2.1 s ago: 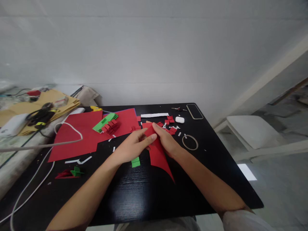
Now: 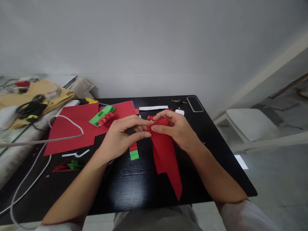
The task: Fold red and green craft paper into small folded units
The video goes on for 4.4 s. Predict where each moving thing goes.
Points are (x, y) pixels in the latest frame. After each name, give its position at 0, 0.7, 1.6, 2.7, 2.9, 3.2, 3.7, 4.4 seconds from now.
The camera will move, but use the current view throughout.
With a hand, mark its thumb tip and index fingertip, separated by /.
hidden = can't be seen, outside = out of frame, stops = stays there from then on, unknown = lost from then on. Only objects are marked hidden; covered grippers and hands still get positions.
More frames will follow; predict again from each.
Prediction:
left hand: (151, 134)/(154, 124) (151, 134)/(154, 125) (150, 134)/(154, 126) (150, 135)/(154, 126) (150, 135)/(153, 126) (150, 135)/(155, 125) (151, 134)/(154, 125) (143, 123)/(145, 118)

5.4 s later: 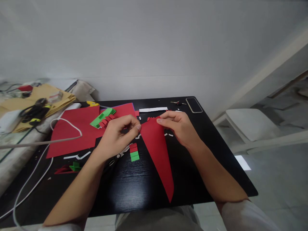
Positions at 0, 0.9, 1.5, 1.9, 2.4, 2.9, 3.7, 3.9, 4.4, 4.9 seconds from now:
long red paper strip: (159, 154) (152, 154) (153, 153) (145, 132) (153, 146) (142, 145) (143, 140) stops
left hand: (140, 126)/(137, 132) (144, 126)/(142, 131) (141, 123)/(140, 127) (121, 112)/(120, 118) (151, 140)/(146, 145) (154, 136)/(149, 137) (145, 123)/(144, 121) (145, 123)/(144, 121) stops
right hand: (156, 120)/(157, 122) (149, 124)/(149, 127) (146, 132)/(147, 132) (157, 127)/(160, 128) (157, 138)/(155, 139) (151, 131)/(152, 131) (154, 124)/(156, 124) stops

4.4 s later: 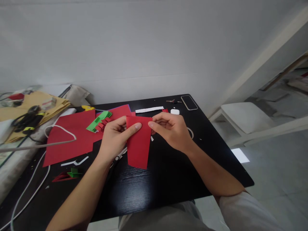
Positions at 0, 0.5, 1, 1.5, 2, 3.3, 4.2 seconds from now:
long red paper strip: (139, 142) (139, 142) (139, 143) (139, 142) (138, 144) (148, 177) (156, 182)
left hand: (140, 124)/(139, 121) (140, 124)/(140, 121) (141, 124)/(142, 123) (132, 118)/(133, 128) (131, 117)/(134, 118) (162, 152)/(158, 157) (137, 178)/(132, 185)
right hand: (148, 123)/(150, 125) (148, 124)/(150, 125) (148, 124)/(150, 125) (148, 122)/(150, 124) (148, 121)/(150, 124) (160, 149)/(158, 145) (174, 164)/(173, 162)

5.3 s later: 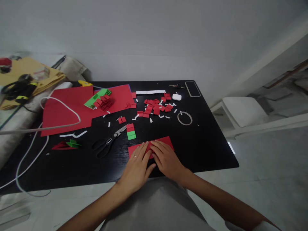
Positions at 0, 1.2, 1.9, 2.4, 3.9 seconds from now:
long red paper strip: (151, 149) (150, 147) (148, 150) (144, 150) (147, 150)
left hand: (154, 164)/(152, 150) (153, 161)/(150, 149) (148, 158)/(144, 143) (135, 158)/(131, 143) (140, 151)/(139, 145)
right hand: (154, 154)/(148, 146) (170, 143)/(167, 137) (161, 150)/(154, 143) (156, 146)/(152, 146) (159, 141)/(160, 143)

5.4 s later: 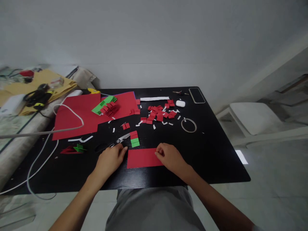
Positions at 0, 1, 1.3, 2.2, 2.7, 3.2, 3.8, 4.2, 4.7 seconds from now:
long red paper strip: (147, 157) (148, 157) (148, 158) (148, 157) (148, 158) (148, 158) (148, 158) (151, 158) (152, 145)
left hand: (125, 148)/(122, 154) (127, 149)/(124, 156) (128, 149)/(124, 156) (130, 148)/(124, 156) (128, 147)/(124, 156) (131, 148)/(124, 155) (131, 149)/(124, 156) (129, 148)/(126, 152) (146, 136)/(144, 133)
right hand: (158, 153)/(157, 155) (158, 153)/(157, 154) (158, 152)/(157, 154) (158, 153)/(157, 154) (157, 153)/(150, 148) (157, 154)/(151, 150) (158, 151)/(154, 150) (161, 153)/(157, 152) (157, 150)/(152, 143)

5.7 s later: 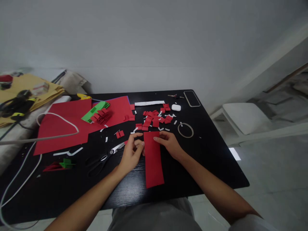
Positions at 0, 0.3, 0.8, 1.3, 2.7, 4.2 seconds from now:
left hand: (144, 142)/(142, 136) (145, 143)/(143, 137) (146, 143)/(145, 138) (147, 143)/(146, 138) (149, 144)/(146, 139) (146, 140)/(147, 140)

